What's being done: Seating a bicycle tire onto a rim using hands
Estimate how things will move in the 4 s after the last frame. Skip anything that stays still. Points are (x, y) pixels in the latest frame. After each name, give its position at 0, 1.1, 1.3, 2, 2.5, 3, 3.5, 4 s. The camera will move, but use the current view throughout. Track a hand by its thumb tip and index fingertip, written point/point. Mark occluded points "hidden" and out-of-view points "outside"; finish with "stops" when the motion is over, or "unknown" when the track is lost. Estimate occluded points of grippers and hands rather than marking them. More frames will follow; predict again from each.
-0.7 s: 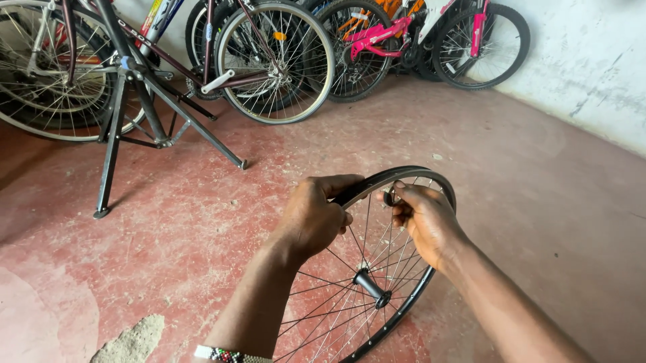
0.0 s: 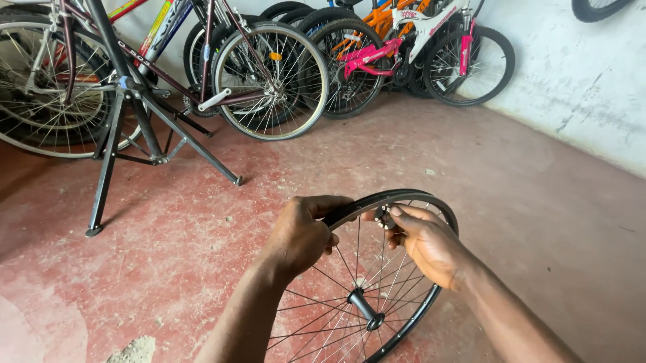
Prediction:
black spoked bicycle wheel rim: (363, 302) (372, 301) (366, 297) (365, 299) (366, 301) (368, 301) (389, 307) (368, 297)
small round metal spoke wrench: (385, 217) (395, 211) (379, 232) (405, 224) (400, 208) (404, 208) (451, 208) (401, 218)
left hand: (336, 240)/(354, 205) (341, 240)/(375, 211) (322, 239)/(350, 200) (327, 239)/(350, 204) (329, 240)/(351, 204) (334, 243)/(355, 205) (386, 258)/(419, 221) (330, 227)/(361, 204)
right hand: (393, 210)/(371, 213) (391, 213)/(386, 218) (378, 220)/(368, 221) (407, 223)/(397, 222) (400, 215)/(393, 206) (398, 211)/(398, 206) (447, 208)/(439, 228) (403, 216)/(403, 213)

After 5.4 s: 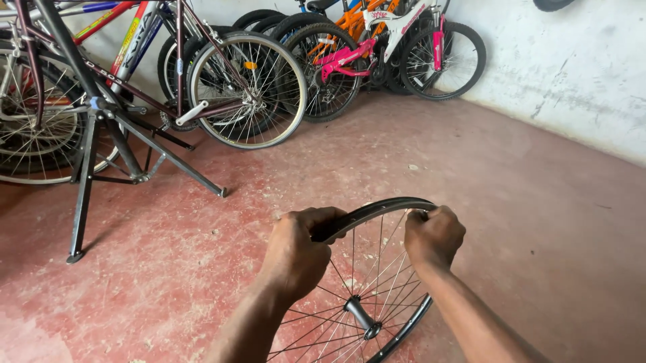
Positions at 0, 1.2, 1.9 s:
black spoked bicycle wheel rim: (358, 311) (348, 312) (335, 308)
small round metal spoke wrench: (423, 215) (409, 217) (357, 216)
left hand: (316, 247)/(351, 223) (311, 248)/(325, 224) (331, 237)/(334, 217)
right hand: (415, 213)/(420, 223) (391, 206)/(412, 218) (347, 222)/(355, 225)

